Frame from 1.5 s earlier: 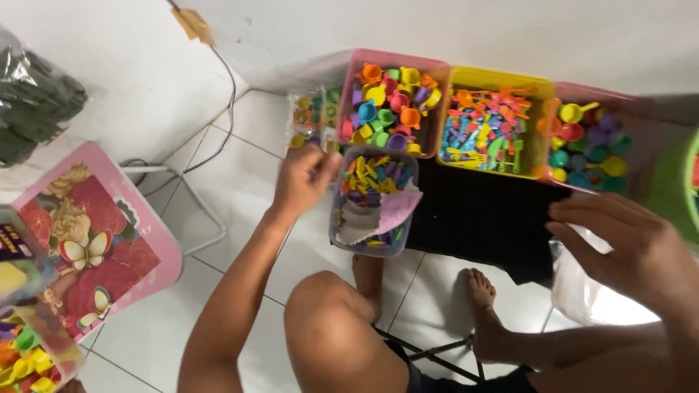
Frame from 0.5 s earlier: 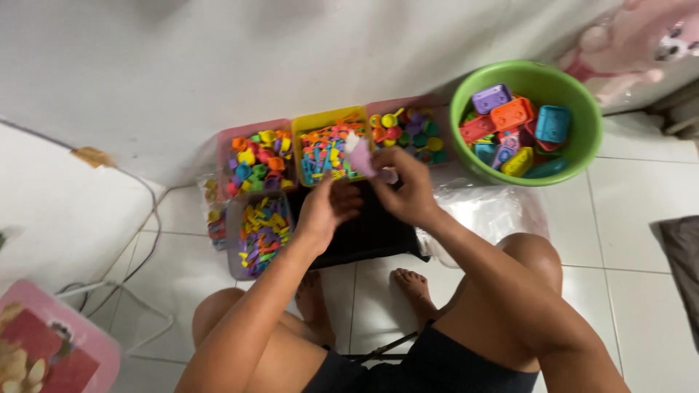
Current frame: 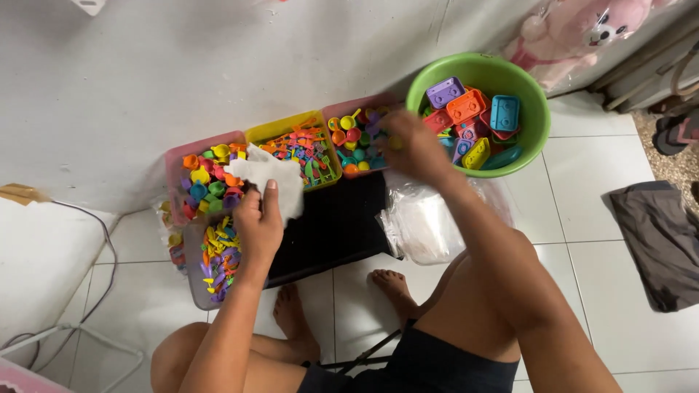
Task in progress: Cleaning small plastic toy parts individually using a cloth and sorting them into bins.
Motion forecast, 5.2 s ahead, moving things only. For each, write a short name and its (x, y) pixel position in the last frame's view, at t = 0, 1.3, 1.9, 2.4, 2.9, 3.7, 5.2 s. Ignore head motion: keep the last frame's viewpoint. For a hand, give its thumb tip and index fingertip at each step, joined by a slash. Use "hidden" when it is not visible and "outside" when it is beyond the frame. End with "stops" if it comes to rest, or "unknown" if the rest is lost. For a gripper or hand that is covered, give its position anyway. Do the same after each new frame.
white and lilac cloth: (272, 179) (284, 201) (311, 203) (284, 193) (278, 196) (301, 217) (292, 218)
purple toy stove with blue burners: (464, 146) (458, 114) (398, 128) (292, 198) (289, 187) (286, 187) (291, 185)
left hand: (274, 179)/(269, 218) (262, 196)/(271, 188) (286, 198)/(297, 188) (252, 192)/(288, 180) (257, 207)/(288, 188) (251, 199)/(295, 170) (286, 197)/(280, 189)
right hand: (384, 145)/(377, 127) (467, 128)/(471, 122) (409, 137)/(401, 119) (300, 225)/(299, 214) (292, 217)/(290, 208) (297, 199)/(300, 203) (318, 161)/(293, 181)

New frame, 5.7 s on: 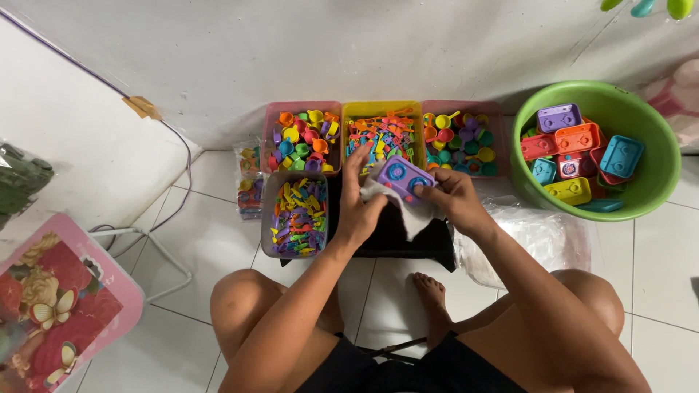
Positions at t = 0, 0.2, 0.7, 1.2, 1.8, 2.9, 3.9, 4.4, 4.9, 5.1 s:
white and lilac cloth: (404, 211) (409, 224) (419, 177) (391, 209) (388, 172) (396, 168) (394, 177) (405, 185) (395, 176) (399, 164)
purple toy stove with blue burners: (406, 180) (405, 187) (365, 177) hidden hidden (390, 183) (388, 182) (402, 192) (402, 204) (406, 197)
left hand: (385, 190)/(366, 142) (398, 185)/(390, 162) (370, 165)/(366, 170) (368, 178)/(375, 172) (386, 175)/(404, 172) (383, 169)/(400, 178) (386, 172)/(395, 173) (419, 197)/(402, 178) (414, 201)/(399, 178) (421, 207)/(407, 173)
right hand: (413, 192)/(419, 195) (414, 201)/(421, 198) (437, 180)/(446, 176) (414, 187)/(413, 174) (395, 217)/(402, 166) (400, 199)/(396, 171) (406, 203)/(396, 179) (423, 184)/(402, 166) (421, 189)/(397, 171) (426, 180)/(403, 163)

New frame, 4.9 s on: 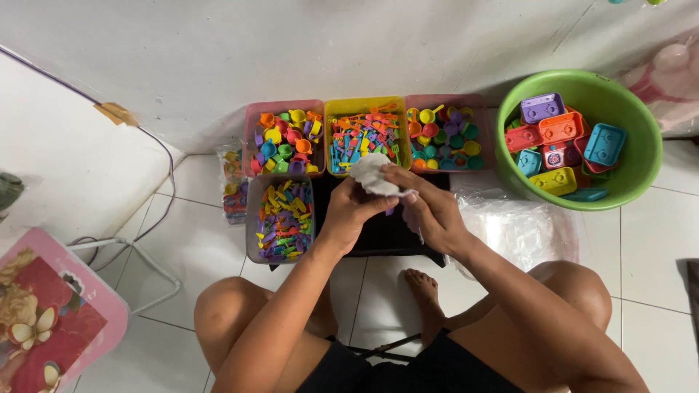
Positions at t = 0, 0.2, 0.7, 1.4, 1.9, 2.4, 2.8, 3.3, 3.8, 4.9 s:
white and lilac cloth: (380, 178) (384, 165) (384, 167) (397, 190) (391, 173) (385, 172) (386, 190) (366, 185) (365, 190) (372, 198)
purple toy stove with blue burners: (389, 205) (392, 198) (386, 197) (389, 197) (387, 192) (381, 197) (377, 196) hidden hidden (369, 213)
left hand: (400, 202)/(386, 178) (407, 208)/(393, 173) (397, 205)/(392, 172) (397, 196)/(386, 173) (393, 201)/(388, 179) (374, 186)/(372, 162) (374, 180)/(365, 150) (349, 171)/(355, 154) (345, 171)/(355, 170) (362, 178)/(374, 176)
right hand: (406, 191)/(382, 173) (411, 181)/(387, 164) (403, 185)/(386, 160) (406, 191)/(393, 168) (406, 187)/(387, 164) (396, 190)/(385, 163) (395, 197)/(379, 181) (386, 210)/(368, 196) (379, 215)/(363, 205) (377, 216)/(370, 219)

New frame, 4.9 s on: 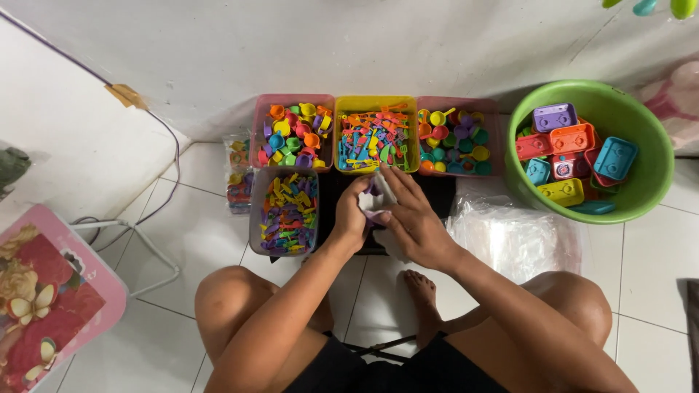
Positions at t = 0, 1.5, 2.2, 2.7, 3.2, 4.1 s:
white and lilac cloth: (379, 196) (391, 193) (387, 178) (370, 189) (381, 198) (369, 223)
purple toy stove with blue burners: (375, 212) (378, 205) (362, 191) (349, 192) (360, 194) (351, 178)
left hand: (368, 176)/(381, 175) (373, 184)/(385, 182) (350, 175)/(358, 168) (336, 178)/(340, 186) (345, 172)/(354, 170) (326, 161)/(336, 155)
right hand: (384, 214)/(376, 217) (399, 187)/(387, 180) (384, 207)/(373, 185) (375, 224)/(359, 200) (391, 196)/(376, 185) (385, 236)/(381, 237)

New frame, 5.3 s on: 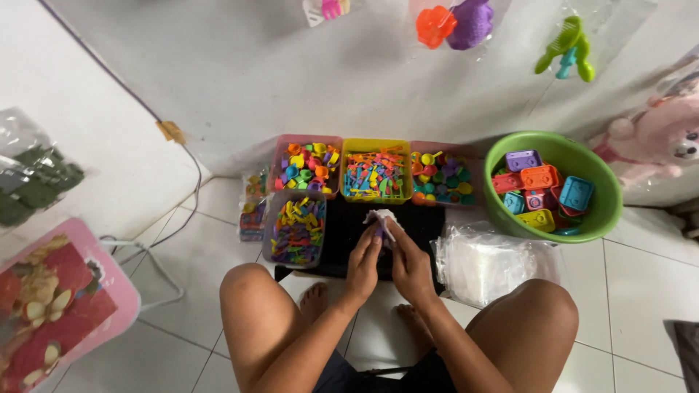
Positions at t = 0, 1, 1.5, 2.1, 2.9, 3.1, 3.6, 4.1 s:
white and lilac cloth: (383, 223) (379, 219) (373, 221) (366, 224) (363, 224) (363, 222) (355, 226) (371, 226)
purple toy stove with blue burners: (379, 233) (381, 249) (363, 243) (361, 247) (358, 251) (352, 241) (354, 239) (356, 236)
left hand: (382, 236)/(387, 220) (378, 236)/(392, 236) (348, 208)/(354, 204) (345, 214)/(365, 206) (329, 205)/(360, 204) (323, 206)/(359, 204) (327, 210)/(360, 210) (328, 206)/(357, 205)
right hand: (396, 245)/(386, 223) (391, 237)/(383, 214) (376, 243)/(367, 220) (371, 249)/(360, 225) (369, 250)/(358, 227) (374, 245)/(361, 229) (364, 247)/(350, 231) (387, 240)/(377, 234)

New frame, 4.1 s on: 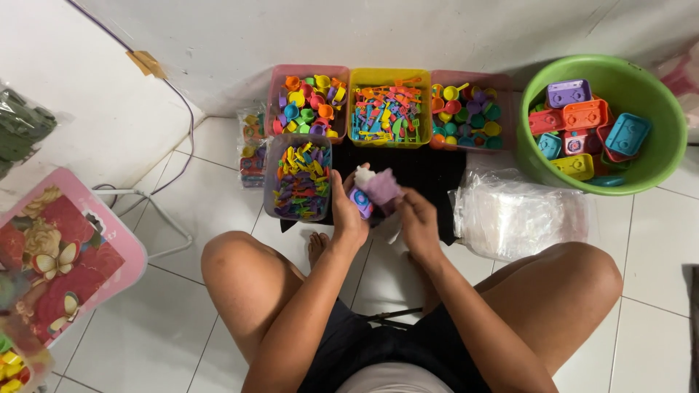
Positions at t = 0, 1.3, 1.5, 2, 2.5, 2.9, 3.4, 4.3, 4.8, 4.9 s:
white and lilac cloth: (380, 188) (367, 188) (362, 198) (368, 194) (363, 193) (381, 180) (381, 180) (371, 189) (363, 184) (363, 186)
left hand: (328, 166)/(363, 162) (330, 176)/(369, 163) (318, 176)/(362, 164) (325, 174)/(368, 166) (316, 172)/(357, 168) (333, 167)/(369, 166) (344, 171)/(370, 171) (342, 158)/(376, 189) (318, 155)/(352, 160) (319, 159)/(351, 166)
right hand: (400, 203)/(387, 197) (379, 220)/(361, 202) (379, 222)/(358, 208) (385, 214)/(369, 191) (376, 221)/(358, 202) (396, 203)/(385, 181) (392, 204)/(383, 180) (384, 214)/(366, 192) (376, 217)/(360, 198) (377, 219)/(358, 199)

